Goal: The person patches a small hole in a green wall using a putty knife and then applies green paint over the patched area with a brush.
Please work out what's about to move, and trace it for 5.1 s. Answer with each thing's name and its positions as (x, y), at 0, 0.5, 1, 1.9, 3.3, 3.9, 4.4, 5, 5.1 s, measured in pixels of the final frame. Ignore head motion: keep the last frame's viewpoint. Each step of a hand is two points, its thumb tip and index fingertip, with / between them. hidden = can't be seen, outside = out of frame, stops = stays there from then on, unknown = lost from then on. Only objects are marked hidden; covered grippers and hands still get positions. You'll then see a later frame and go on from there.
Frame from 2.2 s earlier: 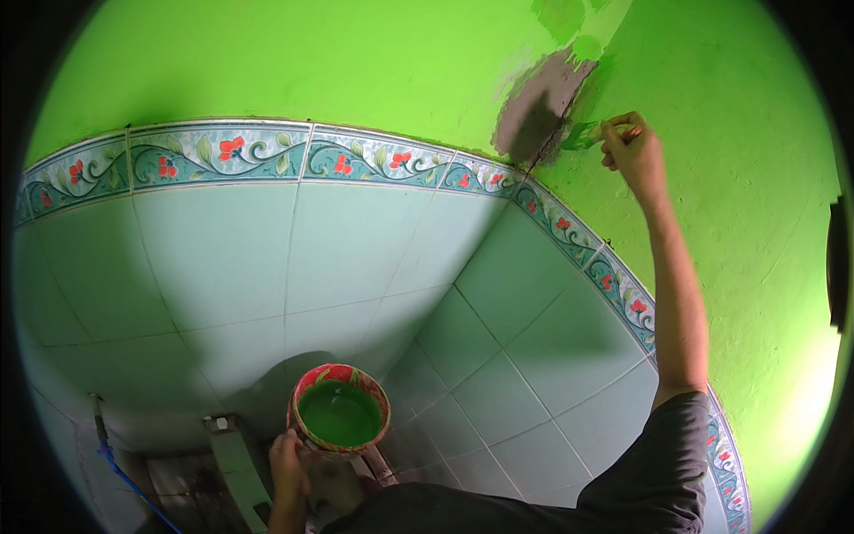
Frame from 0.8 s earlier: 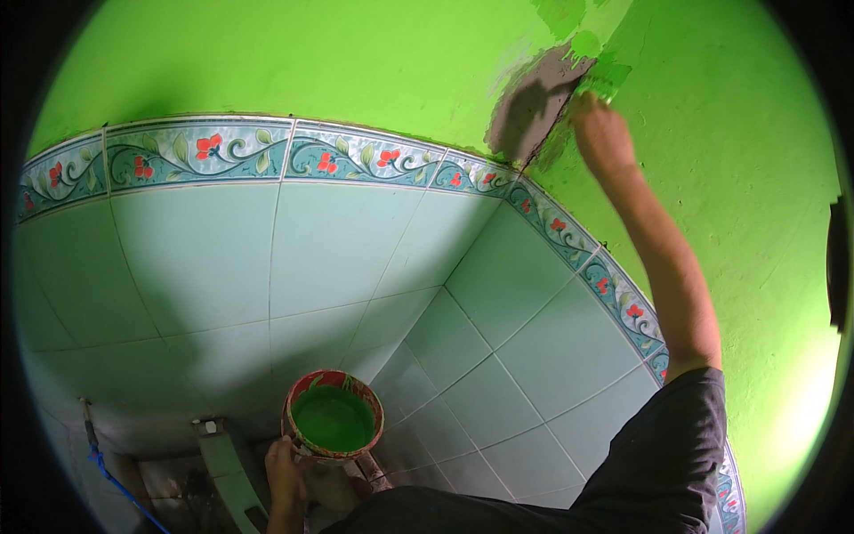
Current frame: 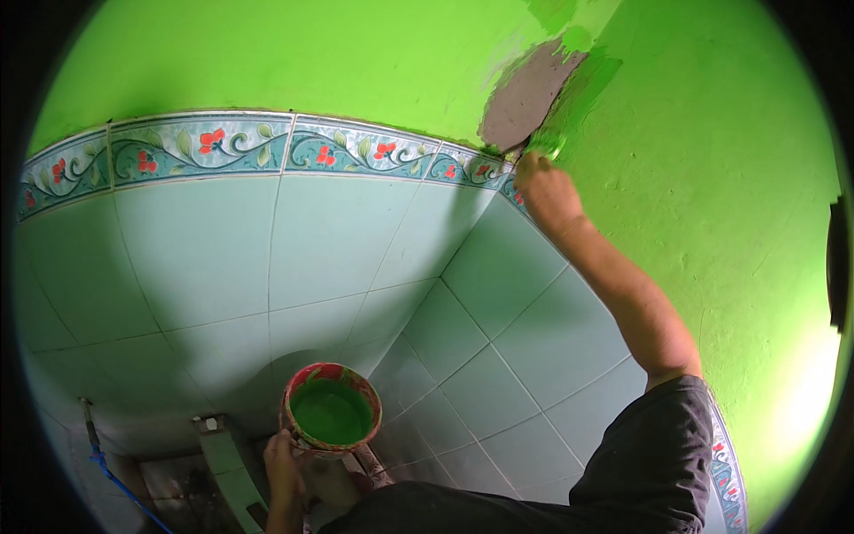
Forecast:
red-rimmed paint bucket: (331, 409) (346, 415) (372, 396) (378, 385) (397, 364) (403, 359) stops
paintbrush: (542, 150) (572, 137) (397, 370) (385, 374) (446, 345) (454, 338) (465, 331) (522, 254) (536, 226)
left hand: (283, 432)/(291, 443) (297, 435)/(307, 442) (328, 416)/(337, 425) (338, 404)/(346, 413) (342, 367)/(349, 375) (347, 362)/(353, 375) stops
right hand: (537, 177)/(535, 165) (582, 126)/(588, 141) (407, 350)/(403, 360) (398, 356)/(394, 366) (474, 345)/(465, 344) (490, 335)/(475, 339) (502, 330)/(488, 333) (565, 256)/(547, 260) (581, 232)/(563, 235)

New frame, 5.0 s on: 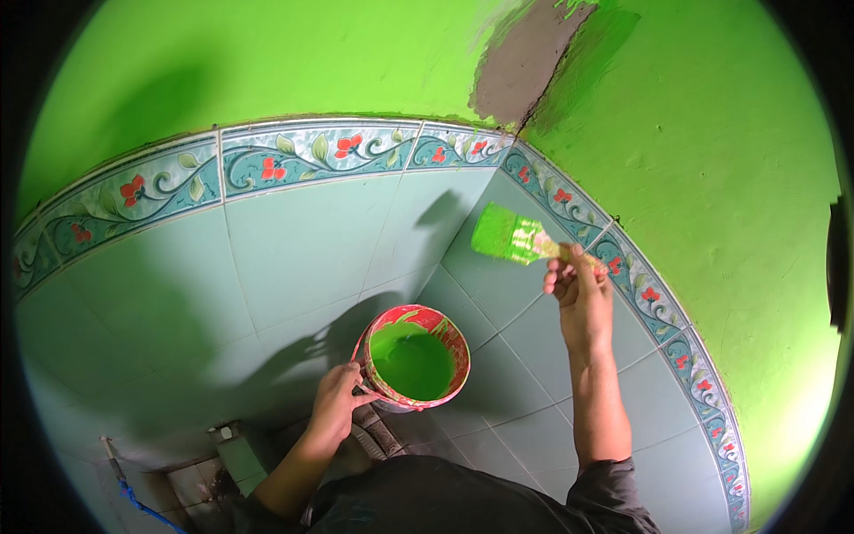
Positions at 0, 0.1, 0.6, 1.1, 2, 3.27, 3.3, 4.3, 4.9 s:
red-rimmed paint bucket: (412, 358) (413, 358) (408, 363) (404, 362) (403, 365) (392, 366) (390, 364) (368, 370) (366, 371)
paintbrush: (531, 243) (546, 210) (596, 96) (585, 96) (580, 60) (617, 47) (614, 44) outside outside
left hand: (355, 366)/(357, 380) (355, 366)/(356, 380) (352, 371)/(357, 383) (349, 368)/(356, 376) (349, 369)/(356, 377) (339, 370)/(345, 379) (338, 369)/(345, 377) (315, 383)/(322, 392) (316, 387)/(321, 398)
right hand: (581, 247)/(560, 250) (599, 218)/(578, 221) (619, 93)/(613, 94) (603, 79)/(605, 95) (570, 96)/(570, 86) (640, 28)/(639, 46) (641, 24)/(640, 42) outside outside

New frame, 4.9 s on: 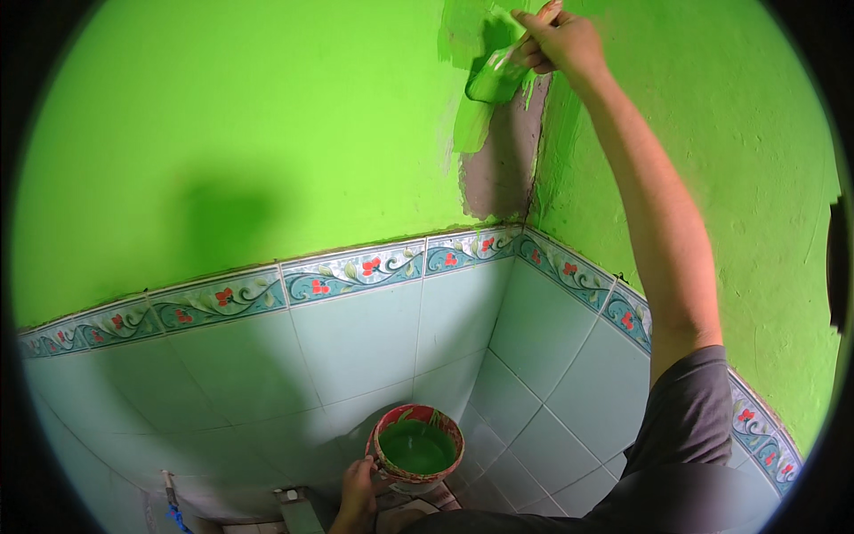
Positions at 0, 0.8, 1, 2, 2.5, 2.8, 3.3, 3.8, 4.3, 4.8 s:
red-rimmed paint bucket: (416, 446) (416, 447) (413, 448) (408, 452) (408, 452) (416, 445) (413, 449) (414, 446) (423, 432) (442, 415)
paintbrush: (508, 61) (494, 45) (494, 86) (481, 152) (472, 168) (491, 273) (418, 435) (427, 438) (459, 417) (486, 400)
left hand: (369, 458)/(373, 467) (366, 459)/(370, 468) (367, 461)/(371, 470) (361, 465)/(366, 476) (361, 463)/(366, 474) (366, 463)/(374, 466) (371, 464)/(378, 459) (371, 461)/(378, 457) (373, 446)/(381, 451) (378, 421)/(384, 433)
right hand: (535, 10)/(545, 25) (510, 10)/(518, 26) (513, 26)/(523, 45) (492, 104)/(502, 126) (474, 126)/(488, 147) (506, 234)/(511, 248) (415, 443)/(418, 437) (435, 431)/(435, 435) (494, 405)/(482, 410) (524, 386)/(513, 393)

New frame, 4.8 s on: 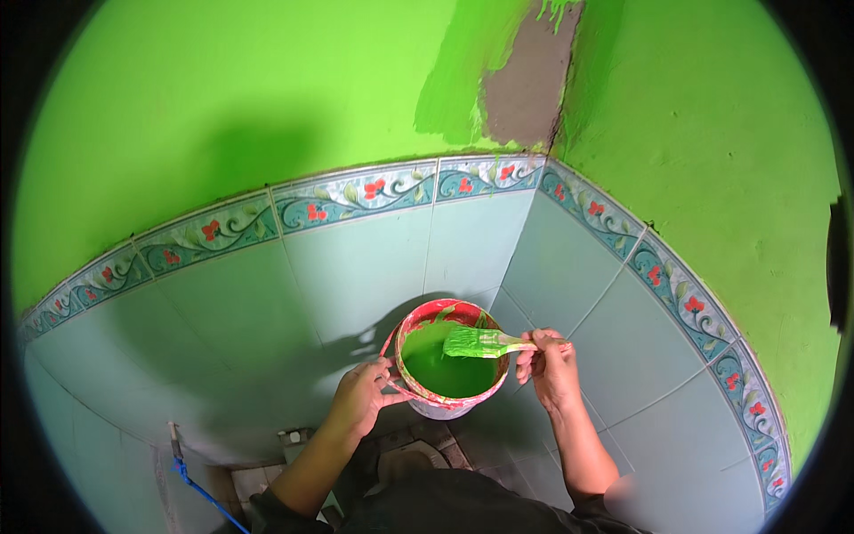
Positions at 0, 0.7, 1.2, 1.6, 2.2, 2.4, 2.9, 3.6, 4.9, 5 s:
red-rimmed paint bucket: (448, 356) (471, 329) (459, 354) (449, 363) (437, 369) (440, 368) (443, 369) (451, 366) (459, 354) (462, 354)
paintbrush: (496, 343) (579, 152) (564, 7) outside outside outside (563, 19) (479, 323) (496, 338) (501, 335)
left hand: (381, 361)/(387, 374) (389, 323)/(398, 332) (384, 356)/(386, 372) (382, 366)/(382, 383) (375, 372)/(377, 387) (379, 373)/(380, 385) (382, 373)/(384, 387) (395, 374)/(399, 384) (396, 358)/(411, 358) (398, 353)/(413, 354)
right hand: (537, 332)/(525, 338) (638, 140)/(615, 157) outside outside outside outside outside (473, 312)/(478, 309) (534, 324)/(523, 332) (541, 323)/(529, 330)

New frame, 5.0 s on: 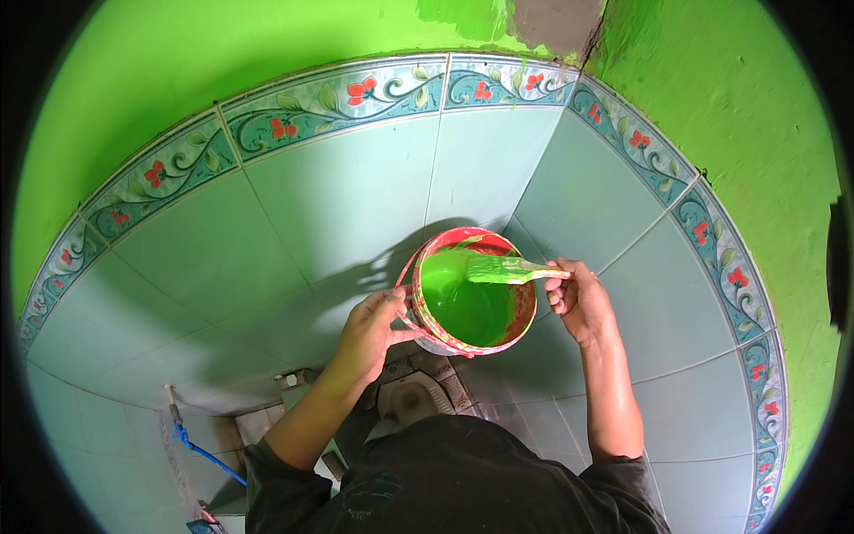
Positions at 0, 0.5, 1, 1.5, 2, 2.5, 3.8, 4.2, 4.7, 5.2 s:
red-rimmed paint bucket: (471, 292) (489, 277) (488, 288) (466, 299) (465, 302) (458, 304) (457, 311) (452, 309) (448, 310) (453, 305)
paintbrush: (516, 271) (567, 230) outside outside hidden hidden outside outside outside (596, 23)
left hand: (397, 292)/(415, 292) (408, 269)/(423, 272) (403, 282)/(415, 288) (391, 299)/(404, 302) (391, 298)/(395, 318) (385, 305)/(388, 323) (388, 308)/(391, 326) (381, 306)/(390, 319) (378, 306)/(384, 323) (386, 308)/(394, 318)
right hand: (563, 261)/(548, 268) (621, 225)/(600, 229) (732, 1)/(715, 10) unknown

